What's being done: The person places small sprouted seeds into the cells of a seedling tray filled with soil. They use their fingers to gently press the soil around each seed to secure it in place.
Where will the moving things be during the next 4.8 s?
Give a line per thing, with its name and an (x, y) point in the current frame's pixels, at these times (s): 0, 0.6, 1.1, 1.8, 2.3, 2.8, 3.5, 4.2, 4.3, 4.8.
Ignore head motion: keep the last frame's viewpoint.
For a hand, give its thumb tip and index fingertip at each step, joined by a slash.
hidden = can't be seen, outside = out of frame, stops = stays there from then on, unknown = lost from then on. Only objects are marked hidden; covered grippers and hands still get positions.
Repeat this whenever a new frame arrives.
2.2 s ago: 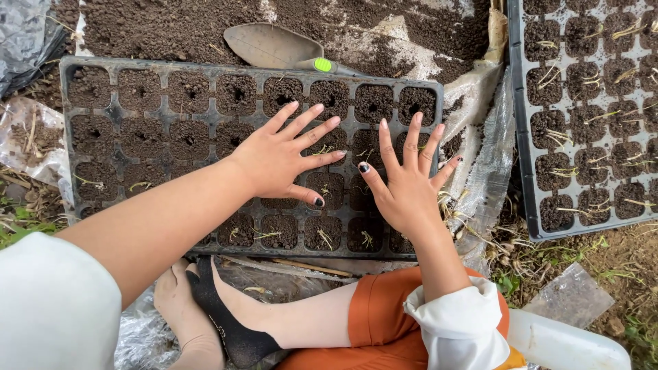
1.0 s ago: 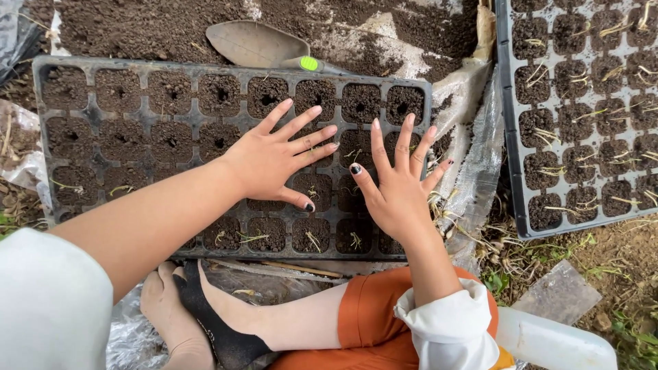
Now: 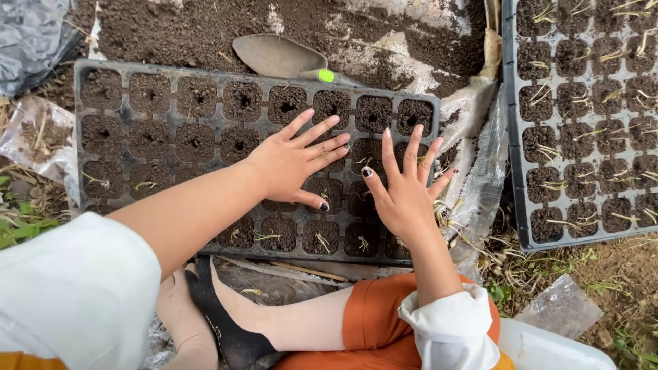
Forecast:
left hand: (329, 210)/(345, 149) (325, 214)/(337, 153) (333, 217)/(336, 152) (308, 218)/(332, 158) (302, 215)/(330, 161) (315, 219)/(332, 163) (318, 213)/(331, 158) (325, 205)/(332, 156) (320, 207)/(332, 158) (293, 221)/(325, 171)
right hand: (365, 169)/(386, 131) (364, 168)/(385, 129) (363, 169)/(385, 131) (363, 167)/(385, 131) (364, 169)/(385, 131) (363, 167)/(384, 131) (374, 157)/(390, 127) (460, 200)/(450, 216) (467, 201)/(455, 204) (438, 210)/(431, 172)

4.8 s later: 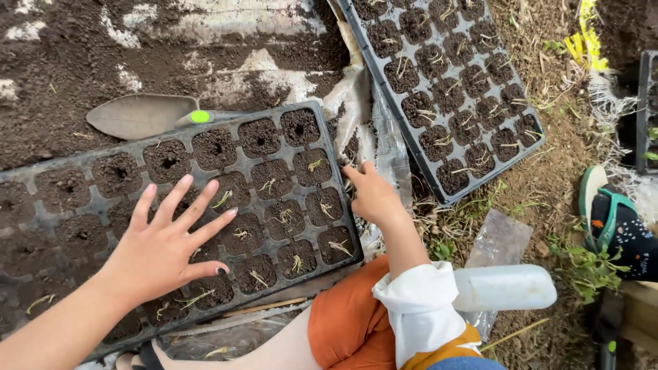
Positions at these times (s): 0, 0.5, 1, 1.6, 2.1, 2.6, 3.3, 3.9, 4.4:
pale sprouted seed with a thin root: hidden hidden hidden (366, 155) (364, 154) (332, 146) (184, 189) (185, 205) hidden
left hand: (224, 272)/(234, 212) (213, 273)/(218, 215) (223, 268)/(226, 208) (223, 263)/(217, 208) (222, 257)/(219, 211) (238, 255)/(248, 227) (183, 198)/(200, 186) (177, 208)/(182, 207) (183, 209)/(187, 206)
right hand: (363, 201)/(346, 169) (387, 163)/(379, 152) (367, 169)/(360, 163) (371, 158)/(366, 152) (371, 154)/(365, 152) (341, 165)/(333, 159) (315, 165)/(300, 157) (353, 138)/(336, 129) (354, 134)/(334, 129)

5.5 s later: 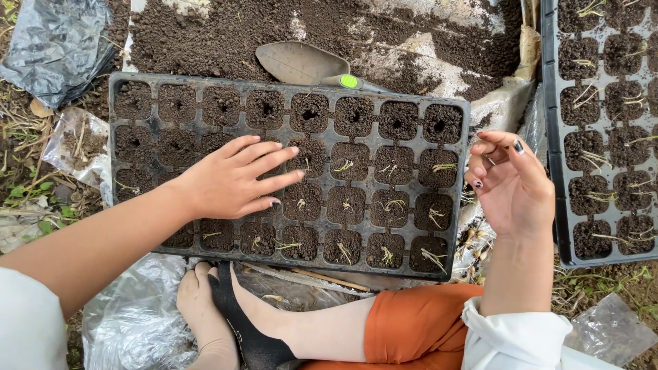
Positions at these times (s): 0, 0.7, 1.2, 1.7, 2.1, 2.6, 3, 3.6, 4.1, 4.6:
white sprouted seed: hidden hidden hidden hidden hidden hidden hidden (484, 220) (470, 222) (497, 215)
left hand: (278, 204)/(302, 175) (299, 204)/(321, 160) (303, 203)/(322, 156) (305, 203)/(326, 155) (310, 202)/(329, 150) (299, 204)/(324, 153) (289, 209)/(313, 157) (248, 216)/(273, 171) (213, 239)/(227, 184) (273, 237)/(282, 185)
right hand: (512, 148)/(487, 136) (508, 148)/(485, 137) (505, 149)/(482, 136) (505, 146)/(484, 135) (503, 149)/(482, 138) (537, 173)/(524, 168) (520, 198)/(506, 193) (493, 235)/(479, 225) (474, 226)/(473, 226) (504, 209)/(510, 215)

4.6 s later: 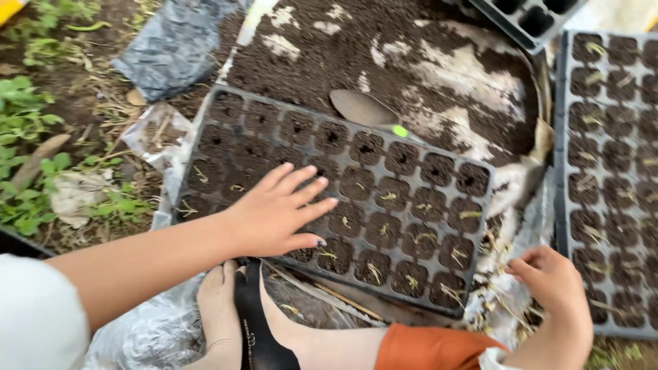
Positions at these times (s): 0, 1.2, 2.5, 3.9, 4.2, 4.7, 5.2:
white sprouted seed: (505, 269) (384, 237) (328, 214) stops
left hand: (319, 242)/(335, 200) (376, 232)/(378, 243) (298, 176)/(306, 174) (316, 216)/(324, 176) (309, 214)/(325, 176) (310, 217)/(324, 177) (308, 229)/(325, 177)
right hand: (513, 263)/(518, 270) (398, 245)/(394, 239) (515, 209)/(512, 203) (509, 209)/(505, 203) (509, 209)/(508, 204) (507, 209)/(505, 203) (504, 209)/(501, 203)

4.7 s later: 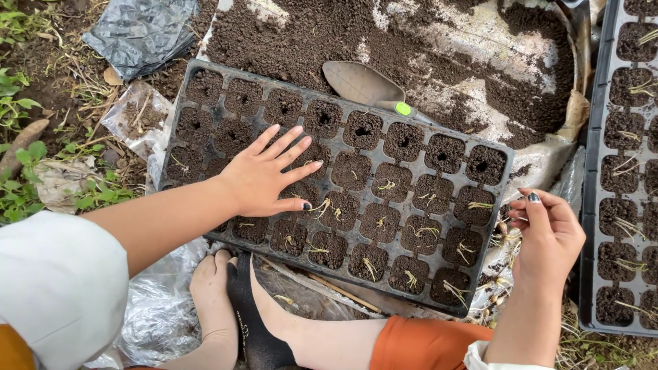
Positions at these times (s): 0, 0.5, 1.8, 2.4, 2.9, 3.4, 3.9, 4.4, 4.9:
small bunch of sprouted seeds: hidden hidden hidden (523, 295) (523, 295) (513, 293) (529, 294) (490, 281) (366, 254)
left hand: (306, 206)/(321, 163) (304, 219)/(322, 162) (325, 206)/(329, 151) (303, 205)/(322, 151) (287, 201)/(308, 153) unknown
right hand: (529, 198)/(526, 192) (525, 198)/(522, 191) (524, 199)/(520, 187) (573, 263)/(553, 254) (620, 307)/(617, 270) (523, 319)/(527, 307) (542, 308)/(541, 303) (507, 291)/(501, 291) (368, 252)/(369, 253)

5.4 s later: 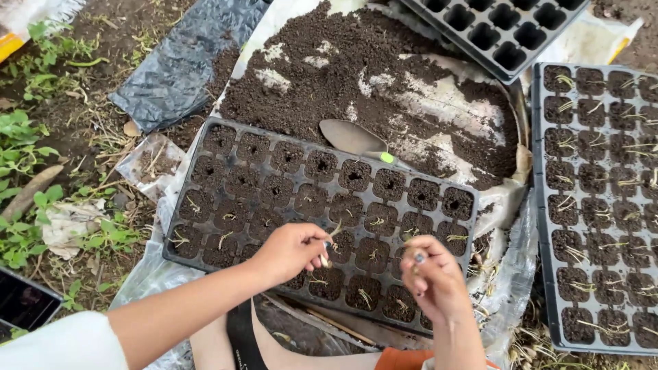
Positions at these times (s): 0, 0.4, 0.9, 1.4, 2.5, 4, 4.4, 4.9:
small bunch of sprouted seeds: (415, 255) (418, 249) (413, 246) (411, 245) (359, 256) (367, 254) (379, 246) (509, 262)
sprouted seed with a yellowish shoot: (328, 245) (311, 210) (331, 228) (336, 235) hidden hidden hidden hidden
left hand: (323, 247)/(334, 245) (306, 214)/(313, 215) (315, 230)/(314, 236) (309, 235)/(321, 236) (346, 258)/(346, 262) (354, 249)/(358, 238) (380, 281)/(396, 256) (369, 268)/(387, 263)
right hand: (409, 260)/(405, 248) (420, 251)/(420, 240) (414, 247)/(415, 239) (414, 247)/(416, 239) (378, 258)/(372, 265) (376, 249)/(366, 242) (385, 249)/(373, 245) (508, 248)/(499, 249)

